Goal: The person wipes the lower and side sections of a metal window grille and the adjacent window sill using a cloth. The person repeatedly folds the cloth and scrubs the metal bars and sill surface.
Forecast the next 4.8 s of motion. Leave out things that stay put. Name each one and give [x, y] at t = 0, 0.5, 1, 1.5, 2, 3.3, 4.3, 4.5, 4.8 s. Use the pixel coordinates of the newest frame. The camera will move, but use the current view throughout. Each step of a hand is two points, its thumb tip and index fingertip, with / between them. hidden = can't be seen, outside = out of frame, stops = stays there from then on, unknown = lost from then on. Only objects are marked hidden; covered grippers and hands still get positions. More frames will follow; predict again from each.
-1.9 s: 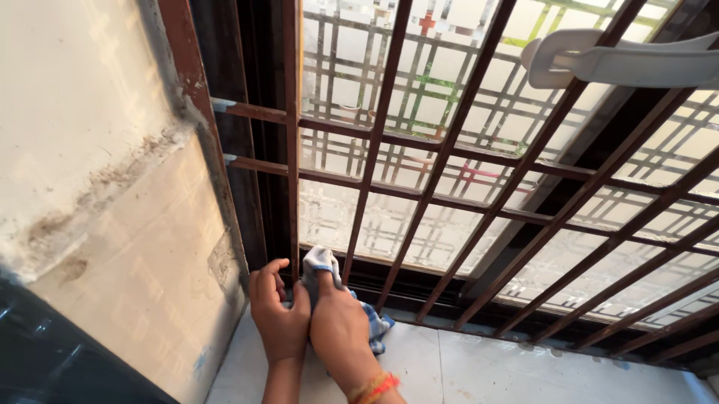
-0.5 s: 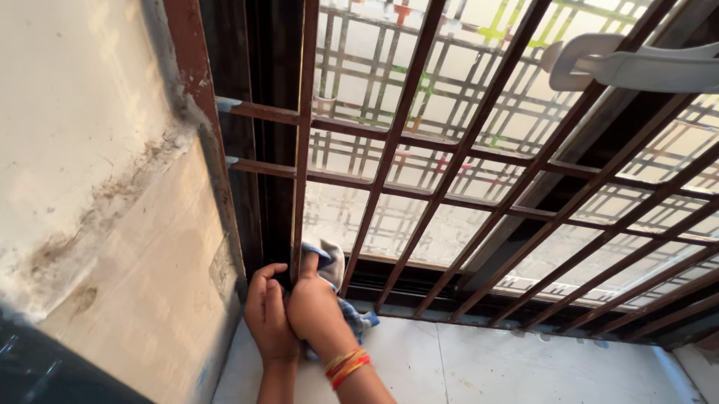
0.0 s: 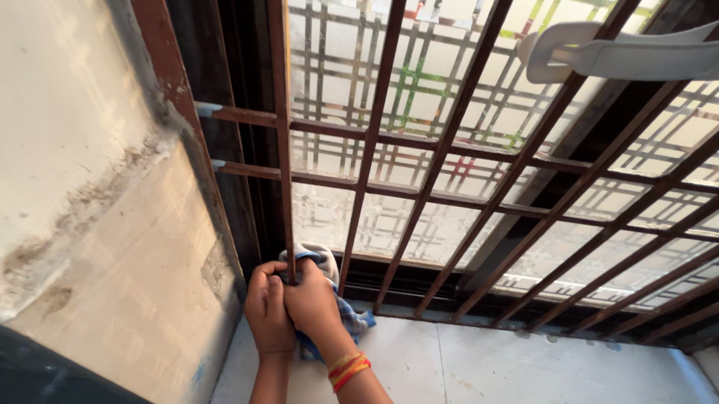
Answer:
blue and white checked cloth: [333, 297] [329, 321] [376, 342] [406, 304] [280, 274] [288, 255] [284, 244] [276, 202] [288, 235]
left hand: [275, 275]/[285, 267] [274, 274]/[285, 274] [335, 299]/[340, 265] [347, 238]/[353, 218] [203, 222]/[237, 162] [216, 225]/[234, 147] [221, 227]/[238, 143] [227, 229]/[242, 143] [223, 234]/[238, 145]
right hand: [279, 278]/[294, 262] [338, 280]/[329, 285] [407, 286]/[384, 286] [471, 229]/[440, 224] [306, 208]/[304, 200] [292, 288]/[289, 232] [282, 254]/[296, 204] [283, 215]/[298, 152] [287, 248]/[297, 198]

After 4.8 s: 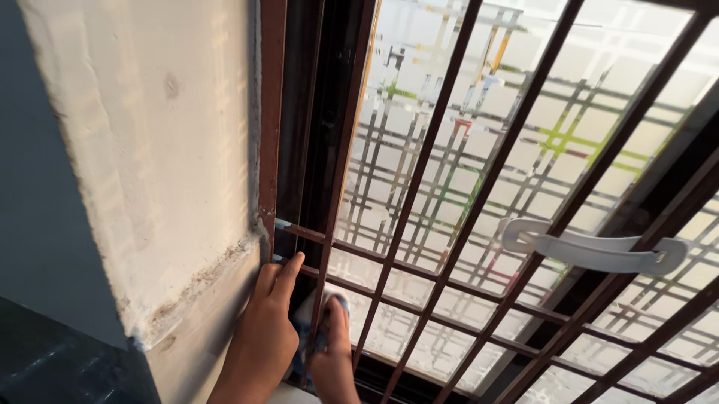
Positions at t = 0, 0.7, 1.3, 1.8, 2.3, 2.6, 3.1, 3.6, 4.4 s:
blue and white checked cloth: [316, 325] [331, 348] [355, 313] [338, 259] [387, 77] [343, 184] [369, 58] [354, 176] [409, 59]
left hand: [272, 318]/[299, 252] [270, 324]/[298, 252] [281, 298]/[303, 259] [300, 238]/[314, 187] [299, 241]/[320, 193] [315, 230]/[321, 178] [316, 161]/[330, 99] [303, 136]/[317, 83] [315, 133]/[323, 83]
right hand: [311, 337]/[330, 294] [344, 356]/[342, 328] [395, 294]/[390, 265] [349, 212]/[362, 178] [375, 104]/[396, 31] [361, 176]/[348, 160] [393, 31]/[389, 7] [353, 167]/[352, 159] [345, 77]/[357, 57]

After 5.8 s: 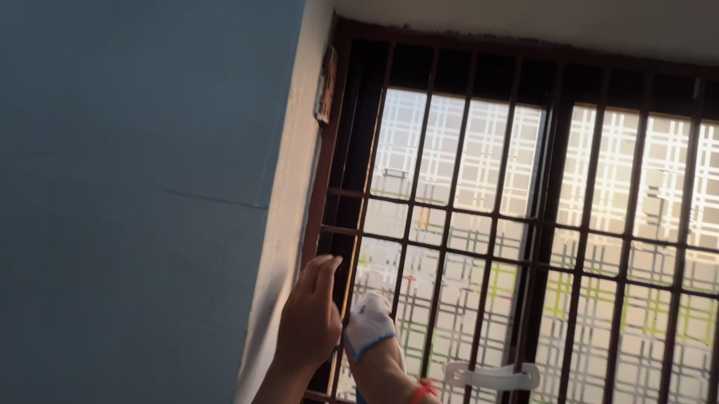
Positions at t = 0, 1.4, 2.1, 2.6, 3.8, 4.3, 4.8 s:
blue and white checked cloth: [370, 328] [380, 170] [382, 160] [389, 168] [422, 312] [585, 301] outside
left hand: [322, 296]/[335, 258] [347, 224]/[351, 193] [345, 220]/[352, 188] [355, 220]/[350, 182] [395, 308]/[407, 269] [485, 332]/[492, 313] outside/[604, 388]
right hand: [359, 330]/[365, 315] [377, 217]/[378, 199] [377, 174]/[369, 158] [376, 176]/[376, 167] [418, 306]/[418, 287] [606, 278]/[610, 275] outside

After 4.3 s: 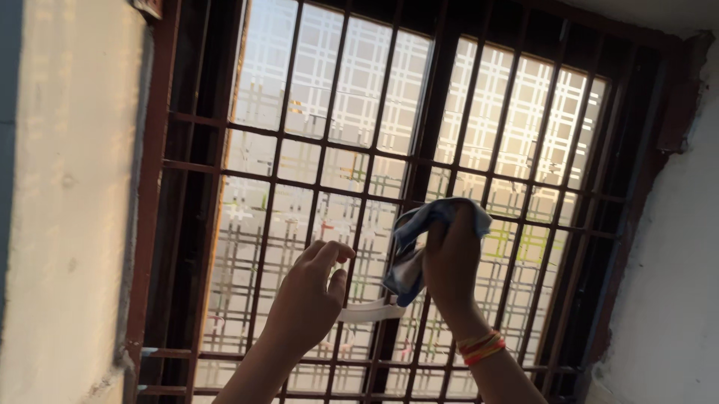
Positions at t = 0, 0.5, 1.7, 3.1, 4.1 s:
blue and white checked cloth: [425, 239] [486, 312] outside outside outside
left hand: [339, 274]/[347, 256] [416, 325]/[433, 307] outside outside outside
right hand: [439, 218]/[443, 216] [522, 251]/[512, 260] outside outside outside

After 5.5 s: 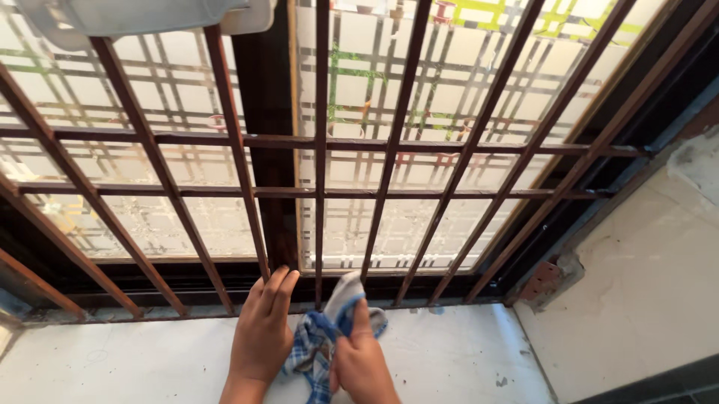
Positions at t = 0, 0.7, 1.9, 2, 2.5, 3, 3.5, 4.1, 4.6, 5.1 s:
blue and white checked cloth: [326, 331] [342, 347] [366, 343] [369, 348] [368, 336] [367, 333] [377, 332] [375, 342] [377, 339] [373, 343]
left hand: [278, 312]/[293, 275] [287, 307]/[300, 280] [375, 290]/[375, 293] [368, 289]/[370, 293] [312, 291]/[322, 285] [336, 306]/[341, 275] [339, 304]/[340, 272] [332, 309]/[343, 275] stops
right hand: [340, 339]/[359, 300] [381, 330]/[386, 334] [395, 329]/[376, 316] [423, 307]/[383, 313] [363, 320]/[396, 277] [388, 314]/[393, 273] [364, 285]/[365, 283] [416, 292]/[431, 287] [395, 306]/[444, 273] [375, 317]/[401, 277]

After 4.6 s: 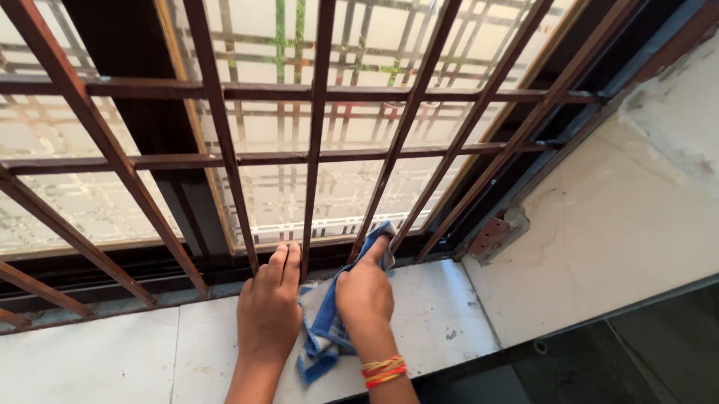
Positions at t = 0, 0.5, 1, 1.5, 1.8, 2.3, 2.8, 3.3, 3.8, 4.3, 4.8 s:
blue and white checked cloth: [331, 309] [328, 313] [349, 307] [353, 310] [385, 295] [372, 308] [370, 313] [380, 297] stops
right hand: [348, 274]/[396, 235] [328, 287]/[353, 243] [364, 261]/[386, 235] [381, 258]/[384, 254] [425, 254]/[439, 247] [381, 267]/[429, 229] [383, 285]/[403, 235] [396, 263]/[422, 233] [394, 240]/[388, 239] [404, 263]/[425, 238] [393, 248]/[390, 236]

